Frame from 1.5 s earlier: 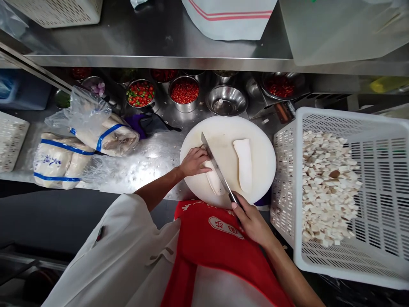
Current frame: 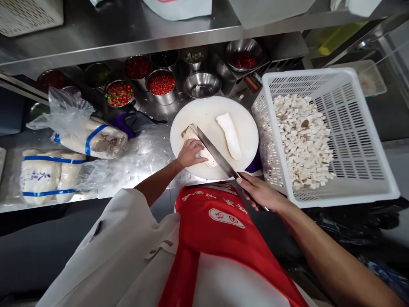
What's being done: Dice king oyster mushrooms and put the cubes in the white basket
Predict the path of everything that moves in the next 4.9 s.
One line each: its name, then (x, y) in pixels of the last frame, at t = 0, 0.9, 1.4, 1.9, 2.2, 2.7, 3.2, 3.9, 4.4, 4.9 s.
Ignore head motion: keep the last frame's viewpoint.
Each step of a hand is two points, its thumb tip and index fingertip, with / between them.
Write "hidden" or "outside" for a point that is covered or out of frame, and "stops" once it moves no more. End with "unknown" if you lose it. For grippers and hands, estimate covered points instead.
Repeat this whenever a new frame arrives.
steel cleaver with black handle: (219, 157) (203, 142) (194, 131) (203, 139) (205, 148) (199, 142) (192, 135) (186, 131) (211, 153) (208, 143)
left hand: (208, 161)/(204, 150) (196, 144)/(193, 139) (197, 145)/(194, 140) (204, 155)/(201, 148) (204, 155)/(201, 148) (191, 142)/(187, 139) (190, 140)/(187, 138) (204, 157)/(203, 153) stops
right hand: (234, 177)/(231, 180) (224, 165)/(220, 162) (206, 150)/(205, 149) (219, 157)/(219, 164) (222, 172)/(219, 170) (219, 167)/(215, 164) (208, 152)/(208, 157) (201, 147)/(202, 152) (228, 172)/(228, 178) (228, 178)/(223, 168)

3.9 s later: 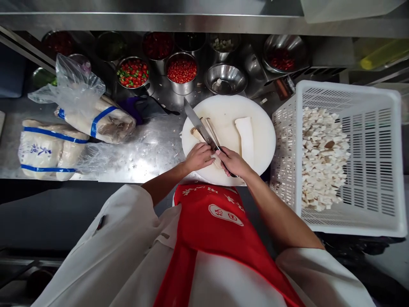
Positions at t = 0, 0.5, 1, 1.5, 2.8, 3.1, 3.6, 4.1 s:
steel cleaver with black handle: (202, 130) (225, 159) (224, 147) (279, 171) (245, 142) (239, 123) (243, 151) (242, 139)
king oyster mushroom half: (245, 140) (245, 140) (245, 140) (247, 148) (235, 147) (233, 145) (236, 147) (236, 144)
left hand: (214, 159)/(213, 155) (214, 159)/(212, 156) (212, 158)/(212, 154) (243, 140)/(251, 142) (230, 143)/(231, 135) stops
right hand: (216, 150)/(215, 155) (242, 183)/(239, 188) (240, 189)/(234, 176) (269, 205)/(262, 197) (261, 172)/(253, 168) (248, 150)/(241, 147) (256, 184)/(249, 176) (252, 167)/(244, 162)

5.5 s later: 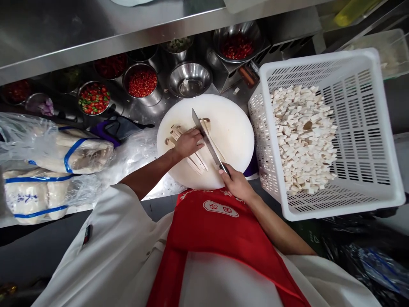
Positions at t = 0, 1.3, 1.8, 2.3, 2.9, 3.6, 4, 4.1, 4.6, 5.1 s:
steel cleaver with black handle: (209, 143) (234, 154) (241, 161) (243, 146) (227, 141) (223, 140) (223, 138) (221, 140) (210, 129) (203, 127)
king oyster mushroom half: (190, 153) (190, 153) (190, 146) (202, 140) (196, 143) (192, 145) stops
left hand: (203, 144)/(202, 140) (207, 153)/(217, 146) (185, 162)/(200, 141) (196, 137)/(185, 126) (178, 135)/(181, 136) (207, 152)/(197, 134) (206, 152)/(194, 134) (205, 152)/(194, 135) stops
right hand: (222, 171)/(219, 166) (241, 200)/(238, 185) (242, 201)/(239, 187) (244, 181)/(248, 166) (244, 175)/(241, 159) (242, 172)/(234, 158) (238, 161)/(237, 161) (239, 162)/(239, 164) (226, 149)/(228, 152) (218, 148)/(220, 150)

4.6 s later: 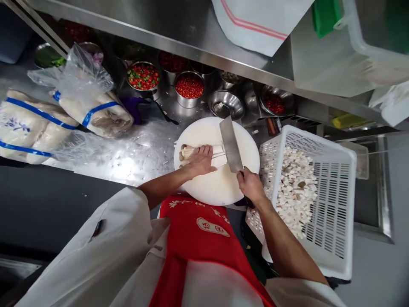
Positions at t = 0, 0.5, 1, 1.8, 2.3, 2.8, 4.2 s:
steel cleaver with black handle: (232, 148) (226, 144) (221, 144) (228, 145) (220, 142) (214, 145) (203, 156)
left hand: (217, 167)/(212, 147) (215, 166)/(211, 147) (212, 166)/(209, 148) (207, 170)/(205, 148) (206, 171)/(204, 148) (204, 171)/(201, 149) (195, 163)/(194, 161)
right hand: (239, 172)/(238, 175) (232, 167)/(231, 170) (229, 167)/(229, 170) (234, 173)/(234, 178) (226, 169)/(226, 173) (222, 171)/(221, 175) (215, 181)/(214, 183)

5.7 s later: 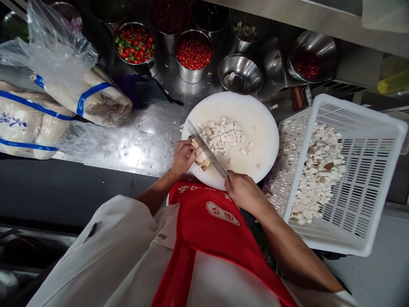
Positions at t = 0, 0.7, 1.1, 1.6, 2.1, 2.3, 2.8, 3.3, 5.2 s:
steel cleaver with black handle: (208, 151) (207, 153) (204, 151) (206, 148) (204, 156) (200, 151) (203, 161) (214, 148) hidden
left hand: (194, 149)/(194, 150) (181, 138)/(181, 139) (186, 140)/(187, 140) (186, 144)/(186, 144) (198, 161)/(198, 161) (198, 161)/(198, 161) (198, 165)/(198, 163) (204, 155)/(198, 142) (181, 137)/(186, 131)

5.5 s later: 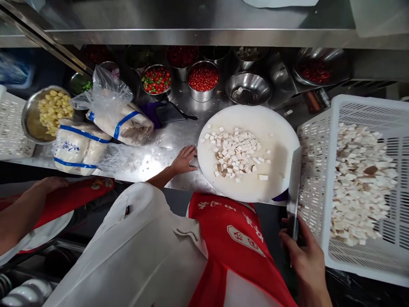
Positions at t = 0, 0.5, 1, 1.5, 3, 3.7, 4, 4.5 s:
steel cleaver with black handle: (295, 188) (302, 190) (309, 198) hidden (305, 198) (280, 189) (254, 169) (251, 170)
left hand: (197, 167)/(198, 150) (196, 158)/(196, 157) (193, 157)/(184, 147) (186, 151)/(183, 153) (223, 123)/(222, 122) (215, 124)/(217, 123) (246, 151)/(248, 134) (259, 154)/(266, 143)
right hand: (281, 229)/(293, 214) (285, 229)/(294, 215) (293, 243)/(301, 228) unknown

